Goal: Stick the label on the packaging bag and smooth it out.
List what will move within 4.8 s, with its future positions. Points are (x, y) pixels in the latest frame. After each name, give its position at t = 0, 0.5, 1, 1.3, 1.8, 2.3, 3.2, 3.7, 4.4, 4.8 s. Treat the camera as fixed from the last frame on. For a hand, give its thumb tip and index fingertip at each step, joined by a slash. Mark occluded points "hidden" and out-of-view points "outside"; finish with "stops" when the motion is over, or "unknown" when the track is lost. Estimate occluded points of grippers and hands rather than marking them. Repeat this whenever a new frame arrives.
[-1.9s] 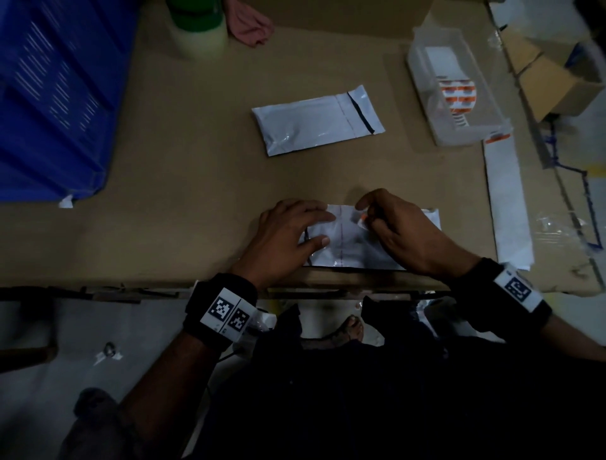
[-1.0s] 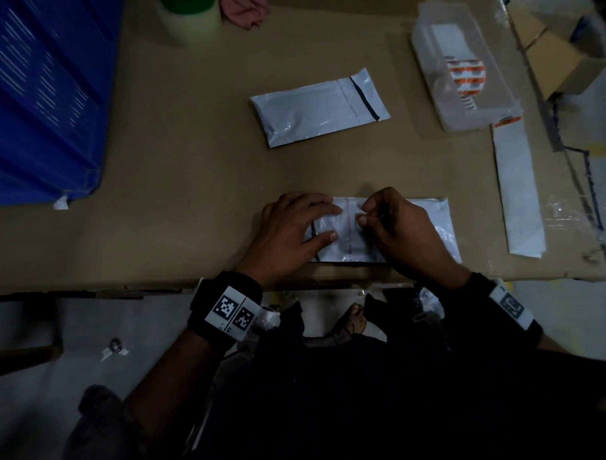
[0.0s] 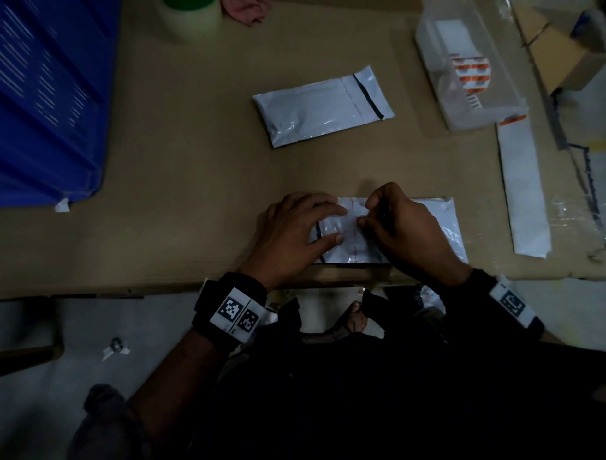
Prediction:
left hand: (340, 234)/(343, 211) (339, 235)/(342, 210) (345, 242)/(342, 202) (346, 246)/(340, 202) (346, 252)/(340, 200) (346, 253)/(341, 200) (347, 254)/(341, 200) (345, 252)/(341, 200) (346, 254)/(347, 197) (343, 253)/(348, 199)
right hand: (363, 220)/(372, 207) (356, 222)/(386, 211) (376, 232)/(377, 210) (372, 255)/(389, 215) (380, 259)/(398, 215) (353, 261)/(362, 222) (374, 248)/(385, 217) (353, 265)/(356, 235) (378, 223)/(380, 201) (384, 238)/(387, 200)

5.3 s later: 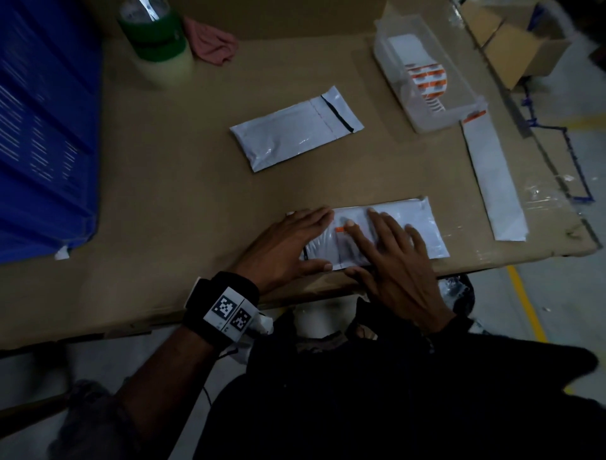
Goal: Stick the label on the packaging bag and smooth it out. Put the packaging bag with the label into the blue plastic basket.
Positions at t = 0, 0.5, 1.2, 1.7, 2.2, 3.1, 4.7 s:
white packaging bag: (367, 236) (365, 236) (372, 231) (320, 235) outside outside outside
small orange barcode label: (345, 230) (348, 231) (358, 230) (334, 225) outside outside outside
left hand: (331, 263)/(331, 209) (332, 264)/(330, 211) (314, 244)/(302, 219) (238, 232)/(233, 214) outside outside outside
right hand: (350, 264)/(358, 222) (340, 267)/(343, 232) (369, 291)/(359, 221) (369, 278)/(335, 213) outside outside outside

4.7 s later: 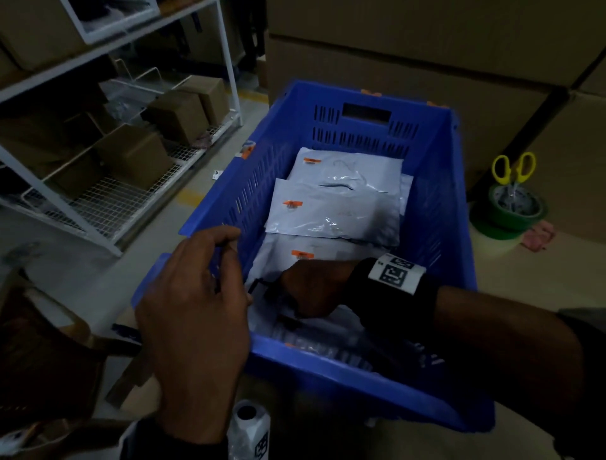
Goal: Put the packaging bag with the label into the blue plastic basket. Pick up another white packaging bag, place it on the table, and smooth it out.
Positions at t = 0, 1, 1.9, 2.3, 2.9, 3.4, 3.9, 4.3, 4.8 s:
white packaging bag: (322, 270) (353, 291) stops
left hand: (232, 246)/(237, 234) (599, 452)/(597, 424) outside outside outside outside outside outside outside
right hand: (297, 303)/(291, 296) outside/(579, 405) outside outside outside outside outside outside outside

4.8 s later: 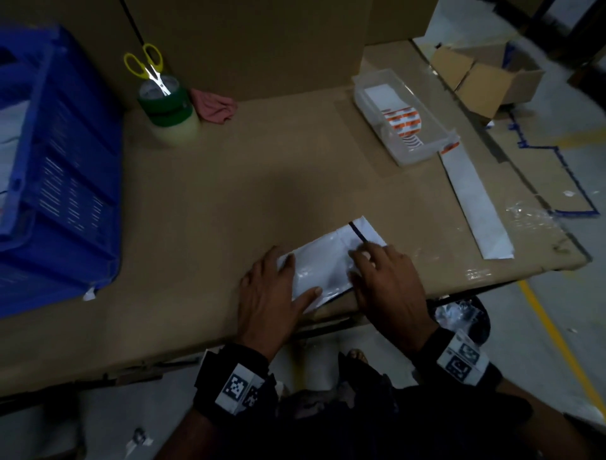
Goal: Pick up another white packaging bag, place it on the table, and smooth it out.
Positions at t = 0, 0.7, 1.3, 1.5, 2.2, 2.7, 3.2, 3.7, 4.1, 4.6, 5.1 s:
white packaging bag: (331, 264) (326, 259) (327, 256) (332, 256) (324, 259) (324, 258) (326, 256) (325, 258) (322, 260) (316, 264) (317, 269)
left hand: (316, 288)/(291, 258) (286, 286)/(292, 280) (314, 284)/(299, 246) (300, 282)/(282, 245) (298, 293)/(281, 249) (309, 290)/(297, 247) (310, 291)/(298, 246) (313, 290)/(295, 244) (311, 293)/(289, 244) (308, 299)/(284, 242) (308, 287)/(290, 239)
right hand: (354, 270)/(354, 257) (370, 272)/(342, 258) (355, 257)/(367, 224) (327, 272)/(318, 245) (338, 301)/(321, 276) (346, 265)/(341, 236) (338, 264)/(331, 236) (335, 265)/(339, 233) (316, 273)/(320, 237) (327, 296)/(316, 268) (329, 258)/(327, 229)

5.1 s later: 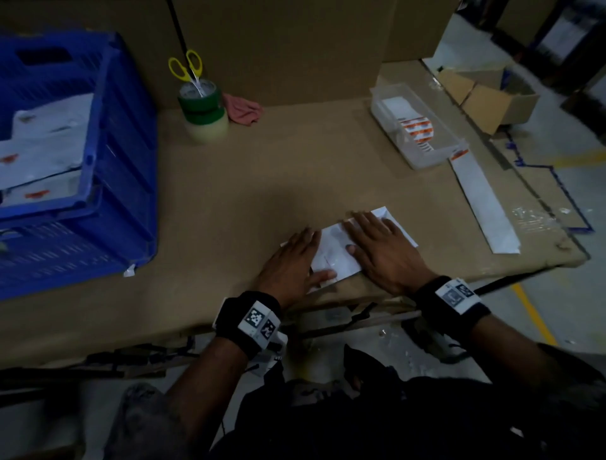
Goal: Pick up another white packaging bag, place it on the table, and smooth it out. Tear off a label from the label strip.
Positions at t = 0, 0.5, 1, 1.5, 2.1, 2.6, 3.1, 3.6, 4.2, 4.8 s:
long white label strip: (484, 201) (484, 201) (484, 201) (484, 201) (484, 201) (484, 201) (479, 200) (477, 203) (468, 191) (442, 173)
left hand: (335, 270)/(317, 228) (346, 261)/(332, 227) (350, 268)/(348, 231) (339, 271)/(317, 234) (338, 273)/(318, 231) (343, 243)/(334, 218) (363, 247)/(357, 238) (358, 249)/(353, 241) (392, 205)/(393, 192) (405, 128)/(407, 101)
right hand: (354, 244)/(350, 221) (348, 242)/(349, 219) (364, 240)/(367, 214) (342, 264)/(337, 237) (368, 257)/(363, 228) (435, 165)/(430, 157) (474, 151)/(488, 147) (480, 193)/(486, 178) (480, 202)/(482, 208) (467, 189)/(472, 148)

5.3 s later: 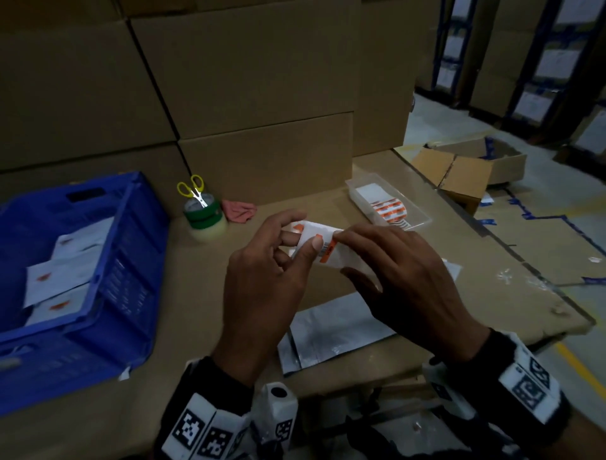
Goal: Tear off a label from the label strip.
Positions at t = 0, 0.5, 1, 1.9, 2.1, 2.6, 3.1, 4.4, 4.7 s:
long white label strip: (358, 256) (293, 293) (237, 311) (203, 333) (203, 337) (213, 369) (169, 365) (178, 284) (127, 364)
left hand: (318, 239)/(307, 214) (253, 250)/(238, 225) (172, 280)/(170, 252) (155, 262)/(165, 255) (154, 260)/(165, 271) (171, 261)/(185, 278) (192, 274)/(193, 245) (185, 270)/(201, 240) (179, 275)/(194, 237)
right hand: (348, 269)/(344, 234) (287, 260)/(288, 250) (233, 258)/(226, 252) (217, 260)/(213, 248) (214, 265)/(213, 243) (215, 267)/(219, 245) (233, 253)/(236, 232) (224, 241)/(230, 227) (211, 253)/(217, 226)

